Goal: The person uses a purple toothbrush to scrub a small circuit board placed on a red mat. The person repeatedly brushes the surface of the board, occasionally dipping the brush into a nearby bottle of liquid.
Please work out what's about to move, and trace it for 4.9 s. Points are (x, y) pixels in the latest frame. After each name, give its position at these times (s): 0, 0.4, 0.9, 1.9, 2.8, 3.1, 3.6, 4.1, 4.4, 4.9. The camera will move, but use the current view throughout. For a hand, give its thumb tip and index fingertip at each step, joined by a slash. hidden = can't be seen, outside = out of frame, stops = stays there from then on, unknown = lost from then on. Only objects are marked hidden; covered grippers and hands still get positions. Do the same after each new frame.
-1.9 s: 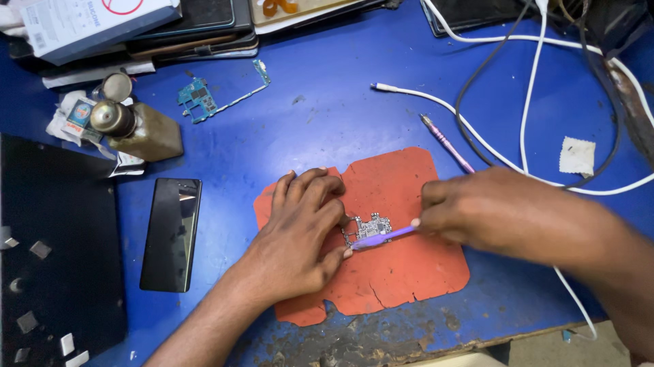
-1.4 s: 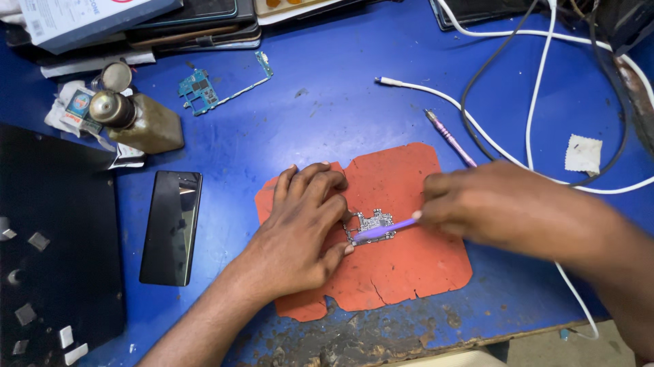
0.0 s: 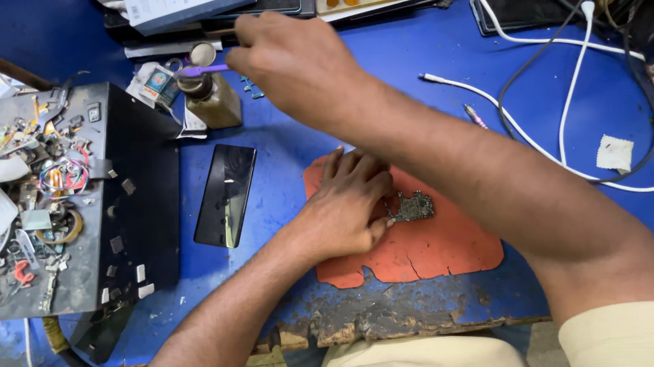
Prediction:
purple toothbrush: (218, 68) (224, 72) (243, 57) (456, 188) (441, 201) (434, 206) (447, 200) (448, 193) (447, 192) (435, 195)
left hand: (383, 223)/(387, 194) (382, 221)/(386, 203) (382, 224)/(387, 202) (386, 225)/(386, 197) (386, 225)/(385, 198) (381, 209)/(381, 199) (382, 209)/(380, 201) (384, 210)/(380, 201) (382, 208)/(380, 200) (394, 230)/(385, 195)
right hand: (249, 70)/(245, 67) (251, 75)/(253, 71) (279, 64)/(268, 53) (501, 190)/(484, 180) (492, 201)/(472, 193) (486, 203)/(466, 197) (488, 205)/(476, 201) (484, 198)/(464, 189) (483, 197)/(465, 190) (474, 200)/(460, 189)

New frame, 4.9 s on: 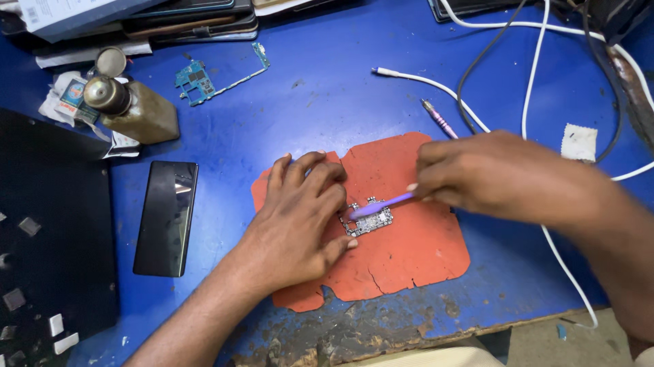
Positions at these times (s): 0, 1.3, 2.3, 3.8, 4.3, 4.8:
purple toothbrush: (392, 202) (411, 197) (402, 200) (398, 219) (401, 219) (391, 214)
left hand: (349, 244)/(337, 207) (345, 243)/(338, 210) (344, 242)/(337, 210) (317, 234)/(334, 214) (316, 233)/(335, 214) (338, 239)/(338, 215)
right hand: (432, 205)/(418, 193) (436, 203)/(422, 195) (445, 200)/(429, 193) (449, 219)/(430, 217) (452, 222)/(423, 217) (454, 213)/(433, 205)

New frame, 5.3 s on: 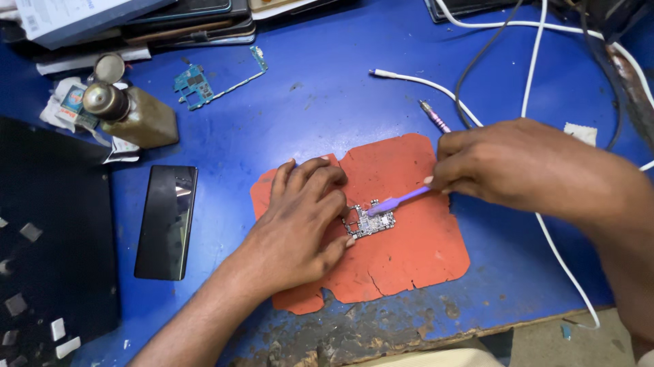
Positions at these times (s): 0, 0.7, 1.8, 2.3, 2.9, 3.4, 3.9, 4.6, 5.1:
purple toothbrush: (409, 196) (393, 207) (416, 210) (388, 225) (383, 212) (404, 200) (399, 199) (397, 206) (410, 204)
left hand: (340, 244)/(340, 213) (339, 243)/(340, 214) (325, 230)/(334, 214) (325, 234)/(337, 215) (343, 245)/(339, 213) (343, 242)/(341, 210) (341, 242)/(341, 212) stops
right hand: (447, 204)/(424, 196) (444, 206)/(426, 197) (445, 217)/(428, 208) (443, 223)/(428, 215) (443, 209)/(420, 201) (445, 201)/(426, 191) (441, 200)/(427, 204) (454, 203)/(431, 199) (447, 207)/(417, 201)

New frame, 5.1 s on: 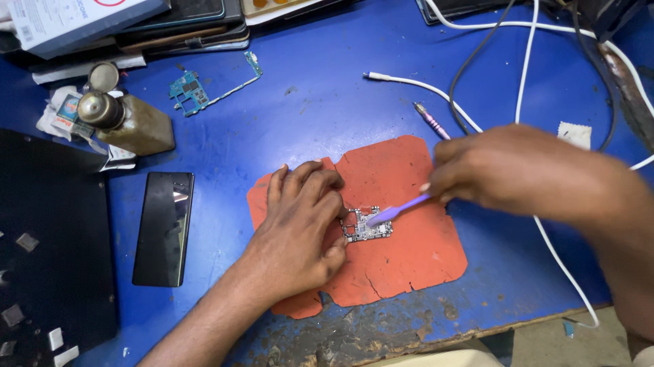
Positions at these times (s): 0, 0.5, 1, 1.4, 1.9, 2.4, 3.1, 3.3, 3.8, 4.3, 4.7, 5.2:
purple toothbrush: (407, 206) (396, 212) (414, 208) (399, 223) (413, 214) (399, 170) (390, 199) (403, 190) (383, 203) (379, 203) (380, 204) (386, 201)
pink metal precision tool: (440, 131) (432, 138) (429, 138) (428, 139) (435, 135) (435, 137) (429, 133) (437, 129) (455, 123) stops
right hand: (443, 209)/(414, 203) (454, 200)/(431, 197) (449, 207)/(430, 198) (452, 209)/(433, 206) (450, 210)/(433, 202) (448, 164)/(432, 146) (430, 195)/(417, 185) (431, 198)/(412, 188) (425, 203)/(409, 194) (423, 203)/(406, 192) (434, 203)/(417, 194) (431, 202)/(422, 201)

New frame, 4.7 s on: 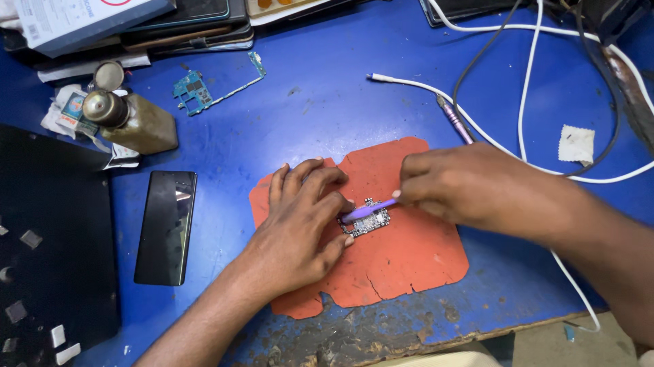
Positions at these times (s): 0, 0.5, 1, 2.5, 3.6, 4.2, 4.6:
purple toothbrush: (381, 206) (388, 204) (401, 206) (392, 215) (382, 209) (384, 210) (398, 206)
right hand: (435, 205)/(418, 197) (433, 205)/(424, 204) (430, 214)/(411, 206) (430, 221)/(409, 209) (434, 215)/(417, 204) (431, 216)/(413, 205) (430, 210)/(413, 204)

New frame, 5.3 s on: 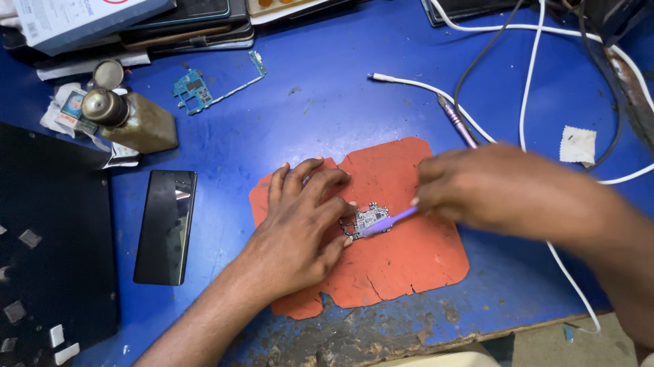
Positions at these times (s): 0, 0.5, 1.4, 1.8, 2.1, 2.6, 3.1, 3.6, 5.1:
purple toothbrush: (399, 217) (417, 206) (406, 205) (403, 200) (392, 205) (404, 200) (383, 215) (383, 221) (384, 213)

